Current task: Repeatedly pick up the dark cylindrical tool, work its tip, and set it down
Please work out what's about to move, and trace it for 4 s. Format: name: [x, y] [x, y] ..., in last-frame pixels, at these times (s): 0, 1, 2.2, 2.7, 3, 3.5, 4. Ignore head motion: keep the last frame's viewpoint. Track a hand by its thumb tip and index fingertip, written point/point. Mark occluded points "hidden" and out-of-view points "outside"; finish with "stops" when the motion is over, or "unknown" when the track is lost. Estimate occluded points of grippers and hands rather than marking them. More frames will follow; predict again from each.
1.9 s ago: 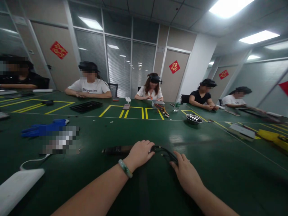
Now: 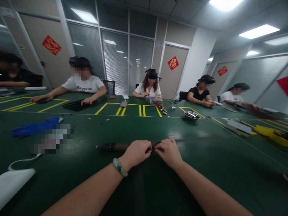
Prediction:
dark cylindrical corded electric screwdriver: [126, 147] [121, 147] [209, 150] [209, 150] [209, 150] [209, 150] [220, 141]
left hand: [151, 152]/[150, 151] [150, 151]/[150, 151] [151, 153]/[150, 141] [151, 153]/[150, 140] [145, 156]/[152, 145] [154, 163]/[157, 148] [154, 161]/[158, 147]

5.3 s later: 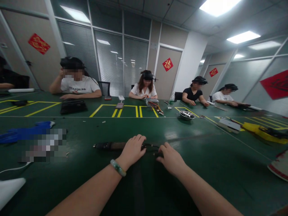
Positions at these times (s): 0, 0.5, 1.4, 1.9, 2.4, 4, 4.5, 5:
dark cylindrical corded electric screwdriver: [122, 146] [132, 146] [142, 142] [142, 143] [138, 144] [209, 144] stops
left hand: [145, 147]/[146, 140] [149, 152]/[149, 148] [149, 149]/[150, 147] [149, 148]/[151, 147] [149, 149]/[150, 147] [149, 150]/[148, 139] unknown
right hand: [158, 155]/[158, 150] [166, 141]/[165, 142] [155, 147]/[154, 147] stops

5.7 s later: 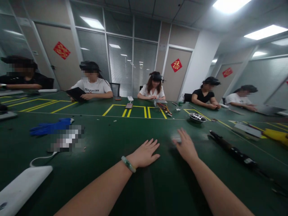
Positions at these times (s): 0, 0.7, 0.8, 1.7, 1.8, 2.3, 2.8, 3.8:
dark cylindrical corded electric screwdriver: [232, 151] [229, 147] [226, 144] [140, 143] [141, 143] [151, 143] [162, 145] [158, 146]
left hand: [160, 156]/[161, 144] [160, 155]/[161, 143] [160, 155]/[161, 142] [158, 151]/[161, 139] [160, 152]/[162, 140] [159, 153]/[161, 149] [162, 153]/[163, 150] [162, 154]/[164, 152]
right hand: [175, 140]/[179, 130] [237, 153]/[248, 155] [234, 151]/[244, 152] unknown

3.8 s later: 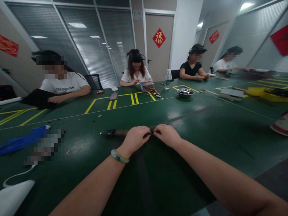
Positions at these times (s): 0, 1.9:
left hand: [150, 136]/[151, 134] [146, 135]/[145, 125]

